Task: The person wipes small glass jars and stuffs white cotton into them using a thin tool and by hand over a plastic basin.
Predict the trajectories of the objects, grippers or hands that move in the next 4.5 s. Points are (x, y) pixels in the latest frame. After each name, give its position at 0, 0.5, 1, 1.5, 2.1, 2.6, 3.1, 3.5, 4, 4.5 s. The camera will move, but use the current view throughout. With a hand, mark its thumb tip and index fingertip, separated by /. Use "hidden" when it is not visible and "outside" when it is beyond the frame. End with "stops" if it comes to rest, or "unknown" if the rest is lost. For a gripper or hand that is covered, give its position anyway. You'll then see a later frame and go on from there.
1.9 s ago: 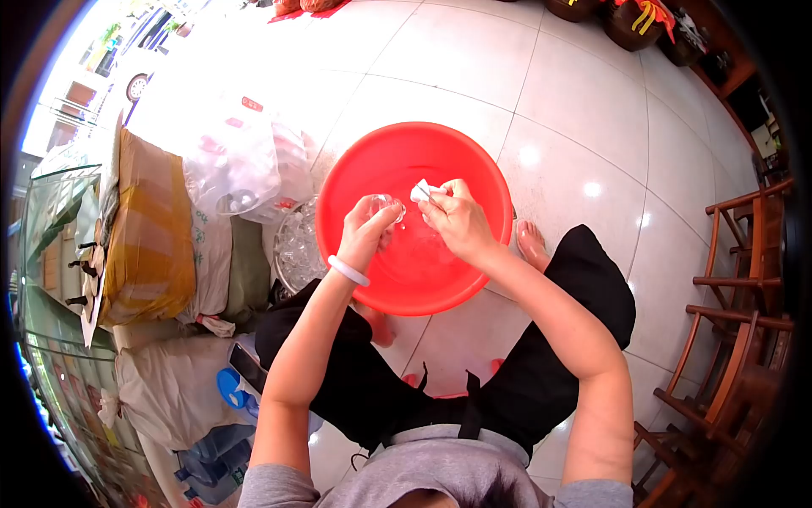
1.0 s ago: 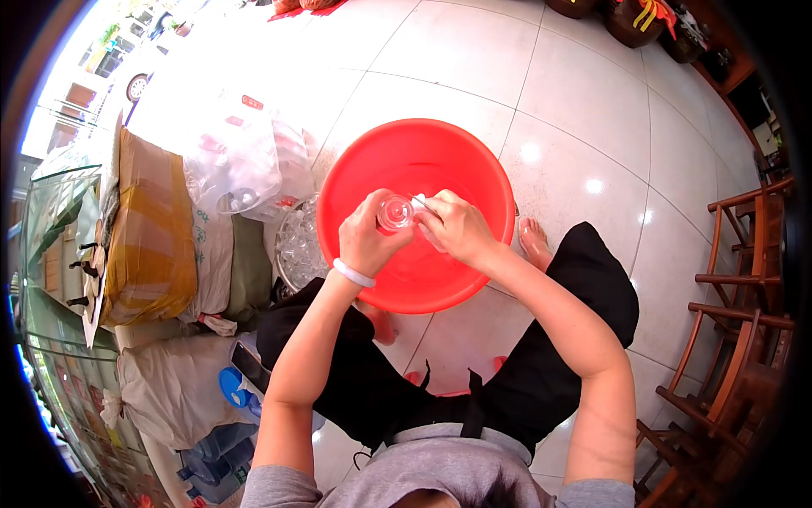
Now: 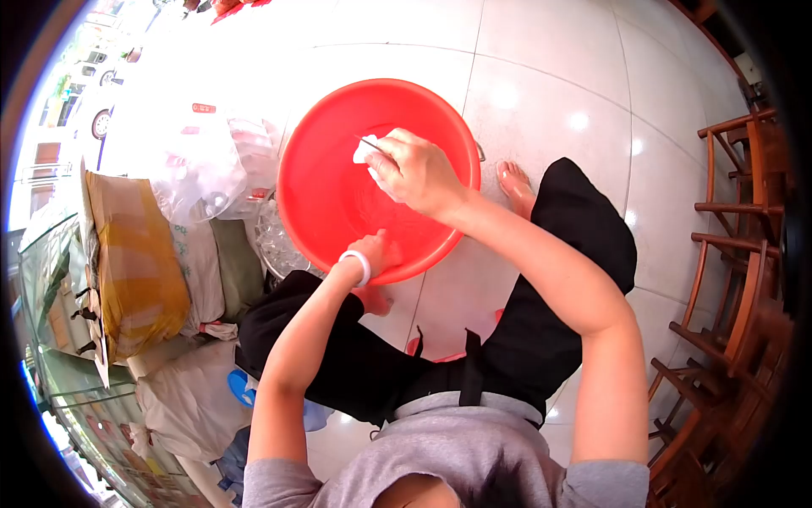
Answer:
small clear glass jar: (384, 224) (382, 213) hidden hidden (372, 214) (369, 192) (376, 227) (376, 224) (368, 190) (374, 222)
white cotton wipe: (365, 151) (365, 141) (372, 141) (371, 143) (370, 146) (372, 149) (378, 148) (379, 144) (378, 140) (380, 147)
thin pick tool: (372, 145) (368, 135) (375, 138) (374, 138) (371, 143) (373, 143) (383, 139) (387, 139) (383, 134) (391, 141)
left hand: (393, 247)/(379, 227) (393, 232)/(377, 218) (393, 245)/(378, 228) (375, 231)/(368, 212) (370, 221)/(365, 206) (357, 177)/(372, 189) (383, 208)/(376, 204) (375, 221)/(366, 207) (364, 192)/(371, 186) (374, 218)/(369, 194)
right hand: (373, 158)/(367, 156) (374, 150)/(369, 147) (377, 153)/(373, 149) (372, 155)/(374, 148) (376, 157)/(375, 150) (376, 159)/(375, 150) (385, 158)/(379, 151) stops

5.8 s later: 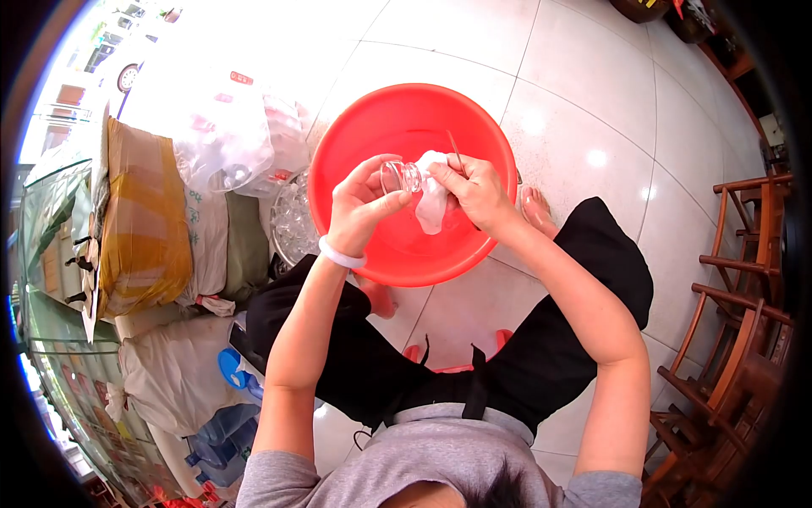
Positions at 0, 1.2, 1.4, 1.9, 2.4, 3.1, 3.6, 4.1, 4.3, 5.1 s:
small clear glass jar: (400, 177) (383, 172) (376, 172) (380, 166) (374, 163) (377, 166) (383, 171) (394, 187) stops
white cotton wipe: (431, 190) (386, 220) (381, 220) (383, 209) (400, 195) (406, 172) (403, 183) (414, 197) (413, 209) (417, 202)
thin pick tool: (454, 149) (432, 172) (433, 187) (413, 183) (423, 180) (429, 169) (424, 179) (428, 197) (428, 202) (423, 194)
left hand: (409, 198)/(401, 159) (360, 157)/(399, 178) (354, 156)/(398, 177) (358, 156)/(384, 171) (364, 162)/(373, 159) (362, 161)/(380, 160) (361, 156)/(387, 163) (384, 171)/(399, 178) (392, 177)/(403, 177) (387, 171)/(402, 181)
right hand: (435, 166)/(430, 179) (438, 185)/(447, 182) (442, 194)/(445, 191) (437, 203)/(444, 194) (445, 198)/(441, 192) (442, 183)/(432, 170) (442, 192)/(434, 185) (449, 204)/(442, 196) (446, 211)/(444, 211) (438, 201)/(429, 198)

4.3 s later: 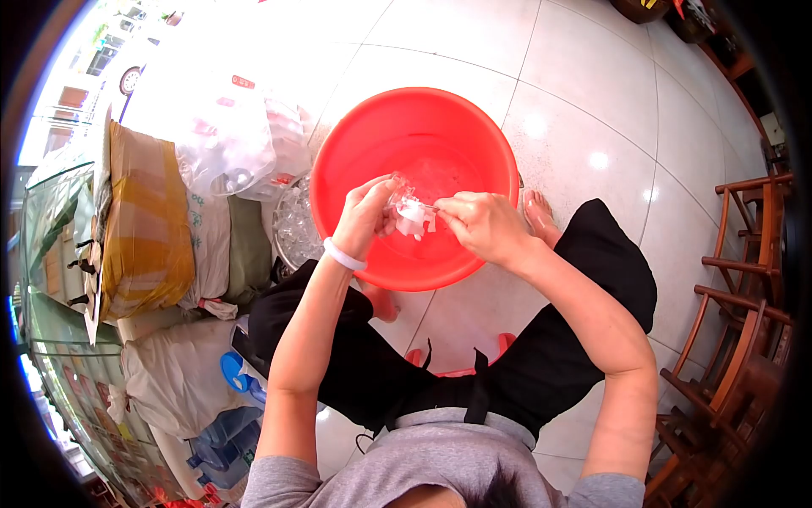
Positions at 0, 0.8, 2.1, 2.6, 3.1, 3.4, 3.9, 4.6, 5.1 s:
small clear glass jar: (397, 194) (397, 192) (391, 190) (394, 194) (402, 207) (402, 207) (403, 210) (402, 208) (397, 206)
left hand: (393, 183)/(404, 182) (388, 177)/(403, 186) (378, 170)/(395, 184) (383, 175)/(388, 193) (395, 188)/(395, 205) (395, 190)/(394, 207) (396, 191)/(398, 209) (391, 187)/(400, 206) (383, 184)/(398, 205)
right hand: (447, 217)/(445, 216) (439, 206)/(429, 203) (452, 214)/(454, 212) (452, 216)/(454, 212) (453, 225)/(457, 227) (450, 227)/(450, 226) (451, 228)/(452, 228) (451, 225)/(451, 225) (446, 220)/(443, 220)

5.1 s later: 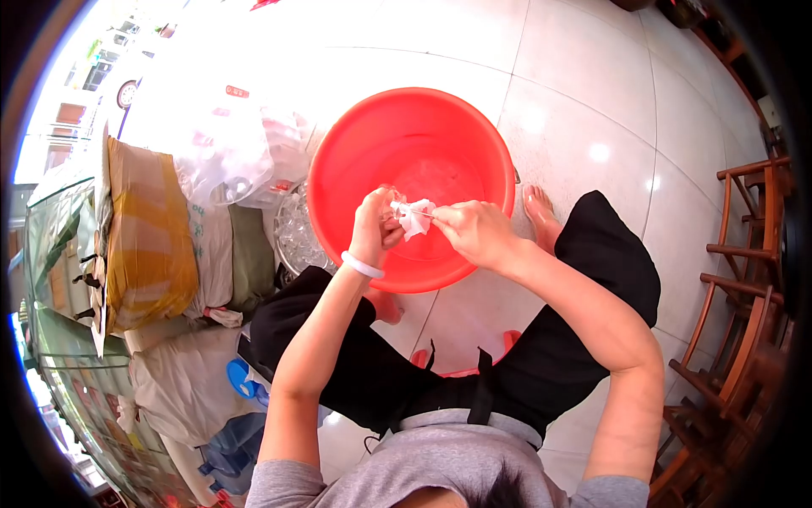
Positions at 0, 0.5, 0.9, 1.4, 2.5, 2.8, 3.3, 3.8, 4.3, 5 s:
small clear glass jar: (391, 208) (401, 212) (396, 207) (404, 214) (402, 212) (402, 213) (406, 219) (405, 217) stops
left hand: (376, 187)/(392, 207) (397, 196)/(399, 204) (384, 188)/(394, 202) (398, 191)/(405, 203) (395, 190)/(397, 209) (397, 192)/(398, 211) (403, 195)/(403, 213) unknown
right hand: (440, 220)/(438, 220) (448, 225)/(452, 226) (440, 224)/(442, 225) (446, 230)/(451, 229) (443, 229)/(447, 230) (445, 231)/(450, 232) (444, 235)/(454, 237) (443, 231)/(452, 236) stops

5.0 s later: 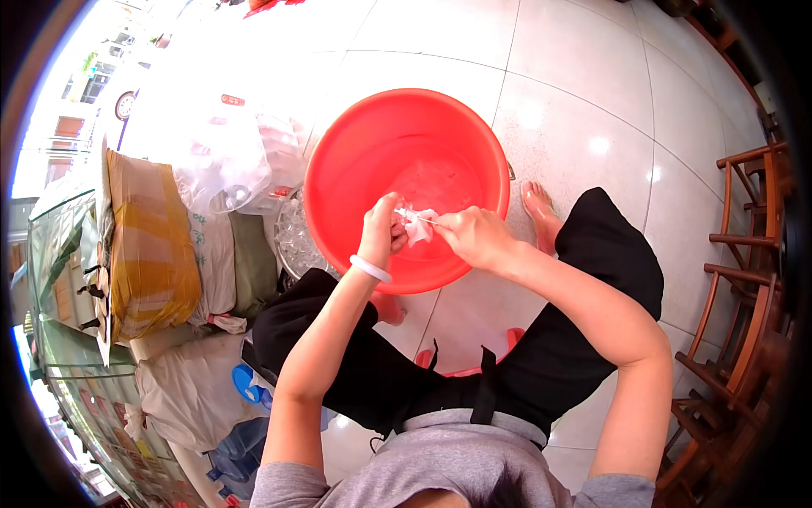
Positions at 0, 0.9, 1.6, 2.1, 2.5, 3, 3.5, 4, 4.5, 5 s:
small clear glass jar: (397, 215) (400, 214) (399, 213) (402, 217) (402, 220) (401, 219) (404, 228) (382, 211) (380, 199) (383, 202)
white cotton wipe: (417, 225) (420, 224) (418, 223) (420, 227) (421, 228) (421, 229) (421, 238) (413, 208) (433, 193) (422, 194)
left hand: (391, 194)/(397, 210) (394, 194)/(393, 213) (391, 192)/(389, 216) (397, 197)/(397, 219) (396, 197)/(394, 224) (392, 197)/(394, 221) (397, 206)/(399, 224) (372, 188)/(392, 192) (379, 206)/(386, 169) (375, 207)/(390, 180)
right hand: (440, 229)/(446, 231) (442, 229)/(447, 228) (440, 229)/(442, 226) (440, 233)/(447, 234) (441, 233)/(448, 235) (441, 231)/(449, 235) (447, 238)/(438, 233) (431, 226)/(426, 223) (425, 229)/(419, 233) (430, 226)/(427, 226)

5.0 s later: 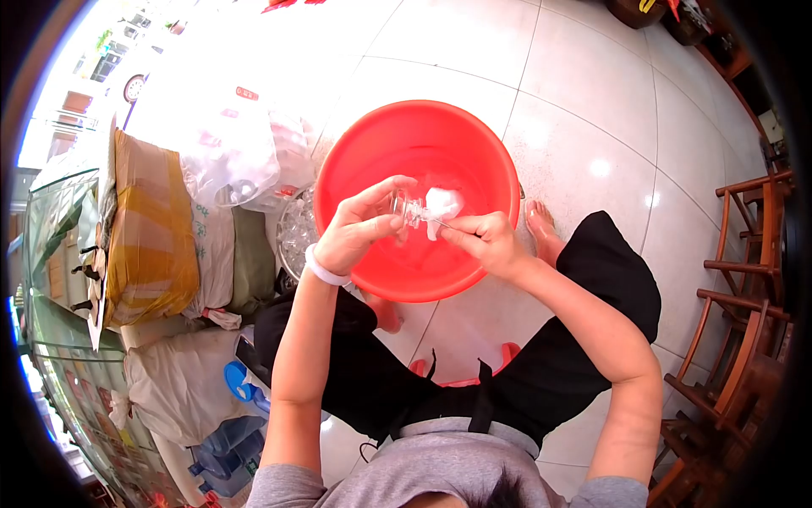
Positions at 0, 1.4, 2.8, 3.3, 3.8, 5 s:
small clear glass jar: (405, 210) (406, 213) (406, 212) (404, 213) (405, 209) (424, 224)
white cotton wipe: (440, 206) (443, 204) (432, 226) (441, 218) (429, 219) (440, 237)
left hand: (398, 214)/(412, 189) (413, 220)/(417, 193) (415, 215)/(412, 199) (420, 214)/(416, 197) (411, 203)/(410, 194) (433, 211)/(430, 216)
right hand: (446, 237)/(442, 237) (436, 226)/(456, 249) (437, 223)/(454, 252) (437, 226)/(450, 252) (436, 225)/(443, 244) (442, 229)/(450, 237)

